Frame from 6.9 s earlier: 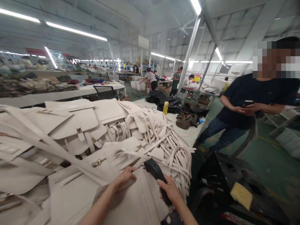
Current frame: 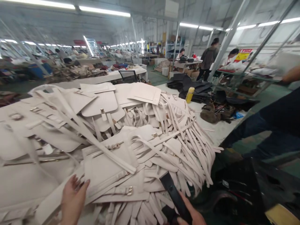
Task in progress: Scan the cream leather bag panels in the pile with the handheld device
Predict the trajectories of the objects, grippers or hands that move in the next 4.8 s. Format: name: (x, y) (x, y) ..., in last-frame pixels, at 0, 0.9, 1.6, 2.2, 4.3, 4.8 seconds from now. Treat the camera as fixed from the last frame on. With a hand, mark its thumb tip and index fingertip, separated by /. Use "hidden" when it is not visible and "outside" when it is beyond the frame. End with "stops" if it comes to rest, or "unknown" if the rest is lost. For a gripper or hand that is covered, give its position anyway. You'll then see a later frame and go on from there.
black handheld device with hose: hidden (106, 208) (86, 223) (101, 203) hidden hidden
cream leather bag panel with zipper: (112, 170) (107, 170) (103, 171) (101, 190) (100, 171) (100, 120)
left hand: (90, 178)/(77, 174) (79, 204)/(77, 189) (81, 204)/(80, 187) (77, 224)/(81, 205) (83, 170)/(88, 166) (88, 145)/(108, 136)

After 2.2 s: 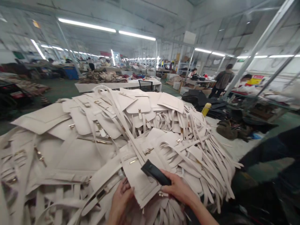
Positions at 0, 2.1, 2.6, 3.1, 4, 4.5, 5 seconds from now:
black handheld device with hose: (156, 173) hidden hidden (205, 191) (178, 205) (186, 167) (179, 160)
cream leather bag panel with zipper: (143, 170) (141, 155) (164, 112) (153, 158) (152, 159) (152, 170) (153, 173)
left hand: (135, 187)/(129, 178) (133, 150)/(134, 149) (176, 121)/(185, 119) (149, 184)/(162, 172) (150, 187)/(161, 171) (154, 198)/(167, 186) (160, 204)/(170, 191)

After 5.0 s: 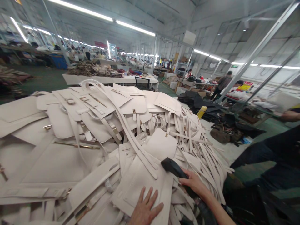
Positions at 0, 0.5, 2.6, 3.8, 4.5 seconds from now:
black handheld device with hose: (175, 169) (146, 148) (192, 169) (209, 206) (178, 189)
cream leather bag panel with zipper: (145, 182) (146, 186) (152, 178) hidden (138, 182)
left hand: (152, 220)/(163, 206) outside/(164, 210) (154, 216)/(168, 199) unknown
right hand: (181, 180)/(177, 172) (149, 154)/(146, 149) (193, 180)/(191, 171) outside/(214, 208) (182, 210)/(180, 188)

